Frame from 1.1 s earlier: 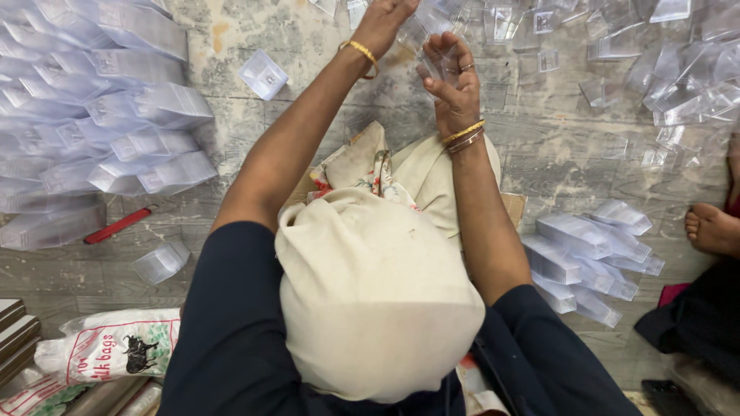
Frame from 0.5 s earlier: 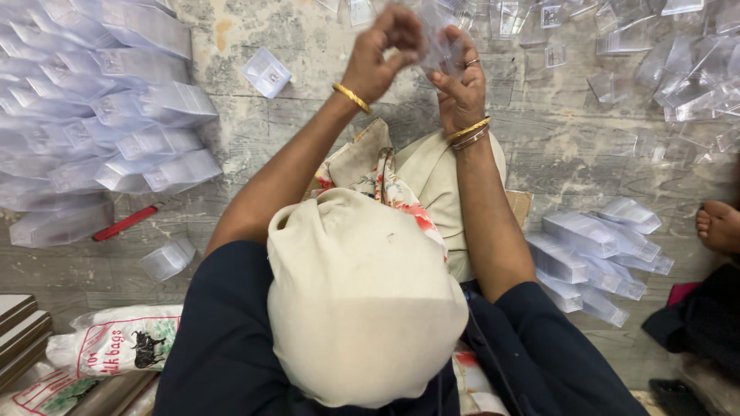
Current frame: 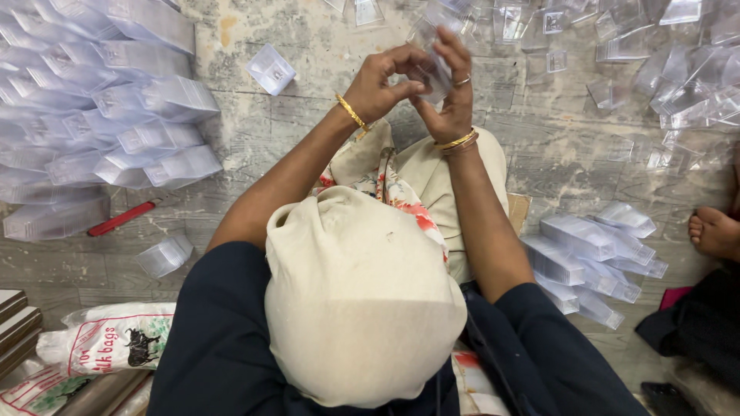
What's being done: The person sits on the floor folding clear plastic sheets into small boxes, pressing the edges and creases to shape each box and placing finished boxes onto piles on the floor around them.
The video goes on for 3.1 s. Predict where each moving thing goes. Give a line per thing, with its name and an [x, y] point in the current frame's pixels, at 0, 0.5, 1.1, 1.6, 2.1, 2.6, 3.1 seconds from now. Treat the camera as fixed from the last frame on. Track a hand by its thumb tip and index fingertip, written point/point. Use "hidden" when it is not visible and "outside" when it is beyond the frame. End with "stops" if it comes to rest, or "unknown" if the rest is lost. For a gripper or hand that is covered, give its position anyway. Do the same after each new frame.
clear plastic box: [432, 64] [426, 74] [409, 67] [390, 95] [390, 95] [394, 90] [415, 61]
clear plastic box: hidden hidden hidden [458, 38] [441, 35] [440, 43] [421, 56]
left hand: [418, 91]/[424, 71] [411, 97]/[417, 75] [380, 92]/[394, 88] [454, 37]/[488, 24] unknown
right hand: [415, 92]/[442, 40] [411, 105]/[433, 43] [420, 85]/[436, 35] [438, 48]/[473, 15] [427, 52]/outside [423, 64]/[461, 1] [413, 92]/[419, 31]

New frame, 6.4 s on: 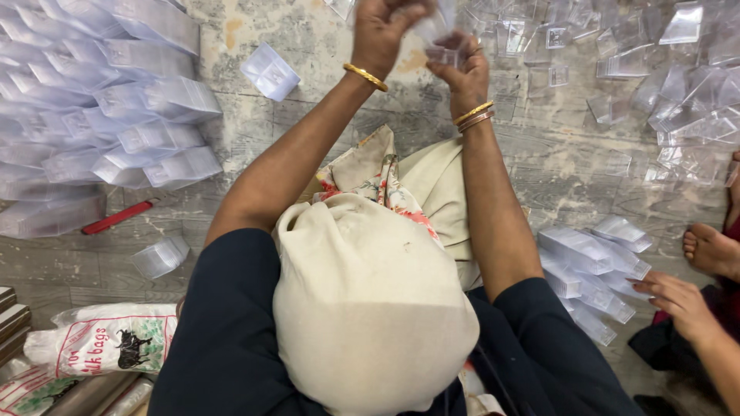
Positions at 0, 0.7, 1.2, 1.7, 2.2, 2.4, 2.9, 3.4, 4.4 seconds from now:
tall stack of clear plastic boxes: [269, 73] [269, 73] [269, 73] [269, 73] [269, 73] [269, 73] [270, 57] [249, 40] [207, 55]
nested clear plastic boxes: [439, 32] [452, 48] [451, 46] [429, 64] [389, 67] [333, 68] [274, 53] hidden hidden
left hand: [438, 13]/[441, 6] [447, 35]/[453, 25] [462, 26]/[457, 16] [419, 84]/[427, 58] [370, 95]/[381, 88] [330, 99]/[339, 93] [310, 84]/[307, 63] [297, 70]/[306, 47] [281, 40]/[229, 15]
right hand: [426, 57]/[446, 14] [428, 62]/[467, 6] [417, 58]/[466, 7] [415, 86]/[428, 32] [403, 103]/[410, 45] [407, 99]/[407, 55] [408, 96]/[406, 60] stops

